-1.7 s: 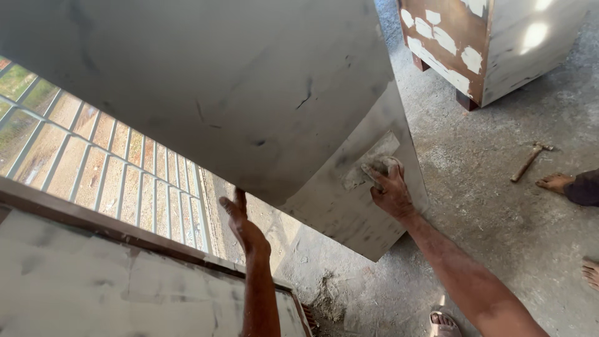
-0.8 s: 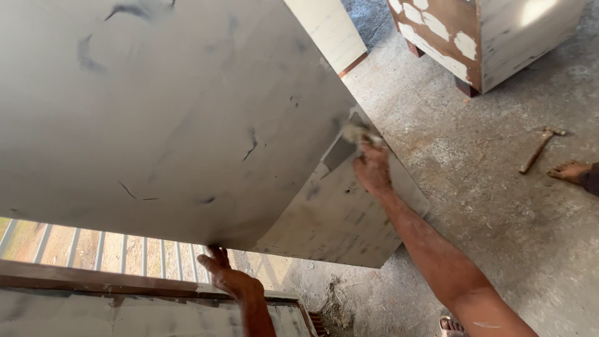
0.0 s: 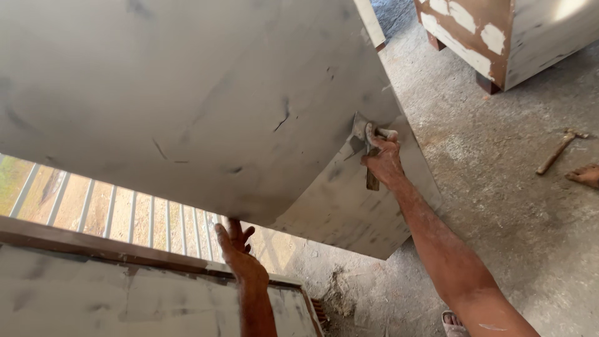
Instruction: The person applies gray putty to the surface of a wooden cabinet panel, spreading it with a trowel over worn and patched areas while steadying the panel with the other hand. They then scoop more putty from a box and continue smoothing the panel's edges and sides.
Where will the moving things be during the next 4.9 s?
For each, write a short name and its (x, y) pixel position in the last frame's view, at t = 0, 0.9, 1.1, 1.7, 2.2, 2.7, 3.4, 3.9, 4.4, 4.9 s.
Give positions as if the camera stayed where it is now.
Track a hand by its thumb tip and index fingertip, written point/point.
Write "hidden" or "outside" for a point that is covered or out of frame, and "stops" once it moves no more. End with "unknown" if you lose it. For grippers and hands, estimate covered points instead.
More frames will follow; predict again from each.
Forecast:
T-shaped wide putty trowel: (365, 142) (282, 238) (286, 257) (402, 129) (370, 144) (295, 226) (411, 165) (406, 137) (365, 181) (322, 223)
left hand: (217, 232)/(229, 216) (222, 229)/(246, 208) (226, 228)/(239, 207) (218, 231)/(234, 211) (219, 230)/(237, 211) (224, 227)/(243, 207) (252, 234)/(266, 217) (251, 235)/(263, 225) (247, 242)/(270, 229) (254, 235)/(275, 218)
right hand: (357, 156)/(362, 135) (253, 241)/(271, 221) (280, 259)/(277, 238) (391, 138)/(400, 122) (369, 166)/(371, 142) (294, 245)/(295, 223) (398, 172)/(398, 162) (394, 147)/(397, 137) (348, 187)/(365, 176) (301, 224)/(319, 218)

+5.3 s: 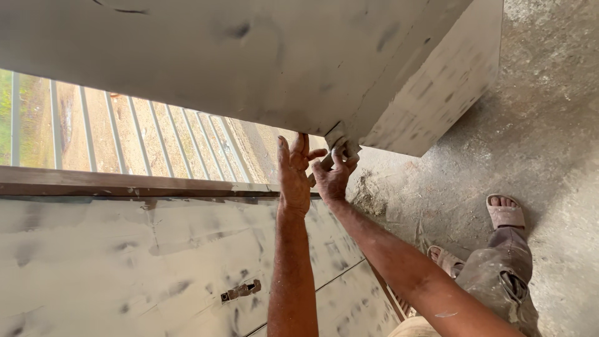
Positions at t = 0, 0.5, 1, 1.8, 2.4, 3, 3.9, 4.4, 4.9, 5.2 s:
T-shaped wide putty trowel: (338, 145) (422, 96) outside (331, 164) (502, 152) (510, 131) (522, 100) (451, 63) (448, 29) (485, 6)
left hand: (279, 144)/(302, 128) (261, 161)/(281, 133) (271, 150)/(291, 132) (268, 142)/(298, 123) (282, 161)/(300, 131) (320, 117)/(345, 99) (367, 159)/(356, 153) (382, 137)/(351, 142) (380, 136)/(367, 136) (380, 132)/(368, 133)
right hand: (308, 149)/(329, 125) (412, 95)/(410, 82) outside (339, 180)/(328, 156) (498, 162)/(500, 131) outside (526, 128)/(521, 94) (456, 75)/(444, 66) (449, 62)/(441, 40) (478, 32)/outside

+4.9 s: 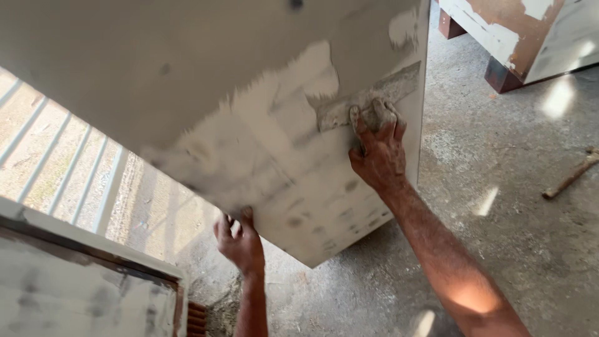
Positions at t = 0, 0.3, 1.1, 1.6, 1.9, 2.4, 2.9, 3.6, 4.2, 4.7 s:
T-shaped wide putty trowel: (369, 105) (408, 77) (403, 14) (312, 75) (253, 103) (176, 144) (333, 174) (211, 118) (216, 108) (335, 41)
left hand: (245, 200)/(230, 194) (245, 191)/(230, 189) (246, 191)/(236, 186) (249, 193)/(240, 188) (247, 195)/(239, 186) (248, 202)/(243, 196) (242, 199)/(238, 192) (229, 178)/(220, 177) (229, 179)/(222, 178) (234, 181)/(224, 176)
right hand: (364, 148)/(358, 113) (396, 107)/(417, 71) (387, 34)/(407, 8) (296, 99)/(319, 73) (224, 131)/(248, 104) (118, 167)/(154, 135) (358, 167)/(350, 155) (258, 153)/(231, 152) (254, 140)/(244, 138) (360, 82)/(342, 78)

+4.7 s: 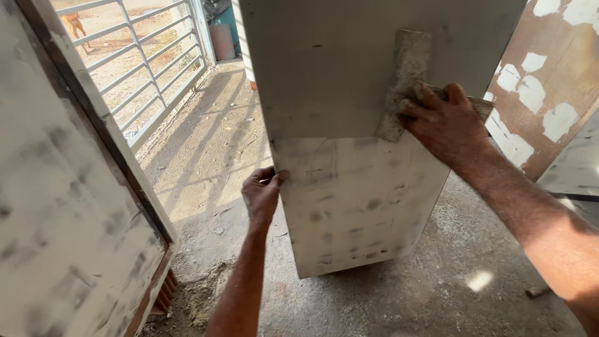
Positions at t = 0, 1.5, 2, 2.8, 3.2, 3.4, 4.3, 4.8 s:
T-shaped wide putty trowel: (412, 90) (418, 189) (449, 156) (365, 157) (299, 162) (284, 166) (464, 139) (366, 145)
left hand: (289, 163)/(280, 157) (279, 172)/(272, 169) (289, 181)/(280, 181) (280, 208)/(282, 181) (278, 215)/(285, 202) (252, 216)/(255, 201) (242, 115)/(230, 108) (232, 108)/(231, 112)
right hand: (420, 125)/(406, 117) (407, 207)/(413, 182) (435, 166)/(446, 156) (345, 170)/(366, 159) (263, 168)/(286, 163) (242, 169)/(276, 159) (452, 143)/(454, 142) (360, 159)/(363, 158)

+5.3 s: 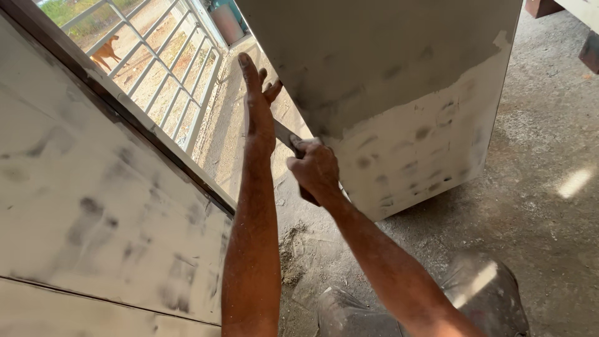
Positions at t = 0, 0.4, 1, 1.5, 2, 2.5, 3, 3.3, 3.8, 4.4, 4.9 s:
T-shaped wide putty trowel: (294, 145) (467, 115) (494, 57) (439, 91) (347, 140) (316, 161) (428, 152) (508, 62) (397, 106) (368, 199) (505, 238)
left hand: (244, 68)/(244, 59) (280, 109)/(288, 100) (275, 108)/(280, 103) (256, 114)/(287, 107) (262, 107)/(290, 113) (281, 108)/(280, 103) (286, 104)/(288, 102) (281, 100)/(295, 103) (278, 102)/(278, 97) (274, 121)/(277, 112) (558, 136)/(546, 118)
right hand: (295, 162)/(300, 147) (455, 129)/(461, 113) (480, 72)/(499, 52) (418, 103)/(428, 100) (326, 154)/(343, 149) (289, 163)/(310, 145) (418, 154)/(419, 146) (495, 72)/(512, 49) (392, 123)/(404, 107) (370, 213)/(367, 191) (492, 253)/(498, 243)

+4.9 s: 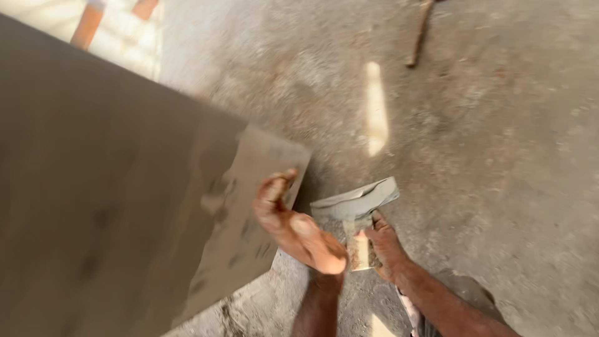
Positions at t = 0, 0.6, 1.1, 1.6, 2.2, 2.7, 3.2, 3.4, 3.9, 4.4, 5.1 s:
T-shaped wide putty trowel: (357, 208) (544, 150) outside hidden hidden hidden hidden hidden hidden hidden hidden
left hand: (300, 215)/(281, 182) (443, 239)/(422, 219) outside unknown
right hand: (357, 233)/(356, 213) (554, 200)/(556, 185) outside unknown

